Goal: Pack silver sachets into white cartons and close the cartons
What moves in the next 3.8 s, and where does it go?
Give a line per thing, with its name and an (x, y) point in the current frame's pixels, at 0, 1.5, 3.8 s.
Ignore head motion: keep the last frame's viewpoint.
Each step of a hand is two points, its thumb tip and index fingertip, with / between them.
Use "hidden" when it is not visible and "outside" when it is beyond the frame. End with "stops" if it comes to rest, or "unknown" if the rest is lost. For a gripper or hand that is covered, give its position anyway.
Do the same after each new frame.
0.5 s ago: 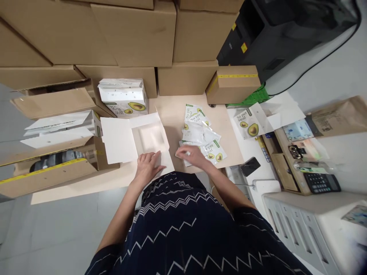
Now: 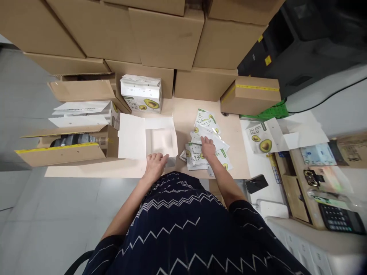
silver avocado-print sachet: (198, 154) (169, 159) hidden
right hand: (205, 145)/(202, 138) (166, 156)/(167, 158) (208, 129)/(210, 127)

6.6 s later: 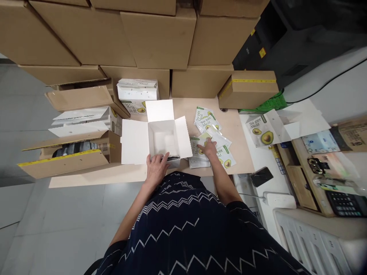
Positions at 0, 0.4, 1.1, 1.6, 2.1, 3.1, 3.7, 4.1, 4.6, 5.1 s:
silver avocado-print sachet: (201, 146) (202, 145) (194, 125) (156, 154) (156, 155) hidden hidden hidden hidden hidden
silver avocado-print sachet: hidden hidden (193, 157) (193, 157) (193, 157) (199, 151) (203, 134) (165, 135) (162, 149) (170, 153)
right hand: (198, 145)/(208, 138) (194, 160)/(194, 146) (206, 129)/(203, 123) (166, 147)/(164, 148) (167, 148)/(166, 149) (200, 168)/(199, 149) (207, 143)/(205, 139) (179, 133)/(174, 132) (166, 149)/(166, 149) (164, 146)/(161, 148)

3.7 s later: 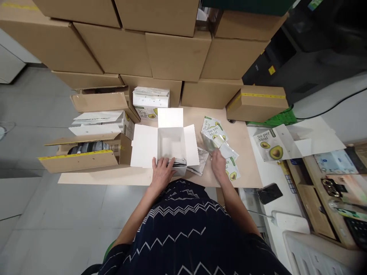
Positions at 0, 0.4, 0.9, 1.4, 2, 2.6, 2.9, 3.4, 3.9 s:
silver avocado-print sachet: (211, 143) (177, 141) (169, 155) (176, 160) hidden hidden hidden hidden hidden
silver avocado-print sachet: (200, 162) (200, 162) (200, 162) (200, 162) (200, 158) (203, 143) (205, 126) (168, 151) (178, 158)
right hand: (215, 152)/(212, 148) (189, 141)/(183, 139) (173, 155)/(172, 155) (172, 152)/(169, 154) (187, 174)/(190, 158) unknown

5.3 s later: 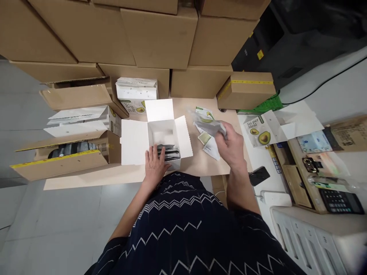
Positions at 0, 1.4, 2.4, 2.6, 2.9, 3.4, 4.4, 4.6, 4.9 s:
silver avocado-print sachet: (209, 122) (168, 143) hidden hidden hidden hidden hidden hidden hidden
silver avocado-print sachet: (212, 148) (212, 148) (214, 131) (198, 114) (161, 129) (160, 138) hidden hidden hidden
silver avocado-print sachet: (205, 137) (205, 137) (205, 137) (205, 137) (205, 137) (205, 137) (208, 135) (207, 134) (208, 123)
right hand: (218, 134)/(213, 122) (173, 130)/(168, 128) (222, 138)/(218, 132) (215, 121)/(206, 114) (172, 125)/(163, 125) (159, 139)/(158, 139) (199, 140)/(209, 133) (204, 143)/(207, 136) (213, 129)/(212, 124)

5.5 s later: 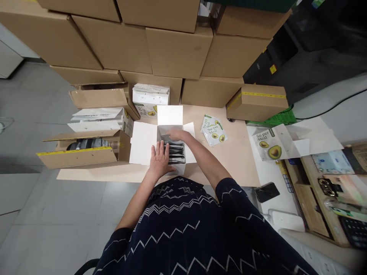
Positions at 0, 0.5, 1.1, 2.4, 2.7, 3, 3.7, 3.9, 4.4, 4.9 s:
silver avocado-print sachet: (215, 134) (215, 134) (215, 132) (172, 129) (168, 136) (171, 139) hidden hidden hidden hidden
silver avocado-print sachet: (210, 125) (210, 125) (210, 125) (210, 125) (210, 125) (210, 125) (211, 123) (210, 124) (204, 133) (186, 115)
right hand: (167, 139)/(167, 141) (164, 139)/(168, 143) (203, 137)/(214, 130) (186, 124)/(179, 122) (174, 134)/(169, 136) (171, 140)/(171, 142) (203, 125)/(213, 123) (199, 127)/(212, 126) (211, 140)/(209, 135) (205, 114)/(198, 113)

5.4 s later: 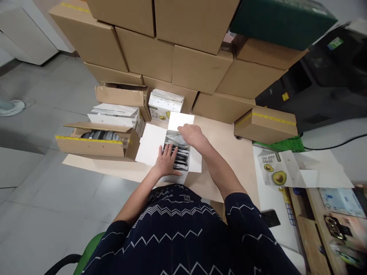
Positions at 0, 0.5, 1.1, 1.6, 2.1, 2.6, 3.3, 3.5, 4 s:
left hand: (181, 174)/(176, 147) (181, 174)/(176, 148) (179, 172)/(177, 151) (162, 164)/(160, 162) (165, 144)/(166, 140) (148, 158)/(138, 151) (164, 174)/(174, 165) (168, 174)/(173, 164) (171, 157)/(156, 134)
right hand: (183, 131)/(178, 132) (173, 139)/(170, 135) (175, 136)/(174, 134) (191, 132)/(192, 132) (206, 159)/(209, 163) (199, 164)/(196, 153) (206, 170)/(196, 162) (202, 164)/(198, 163) (195, 155)/(201, 135)

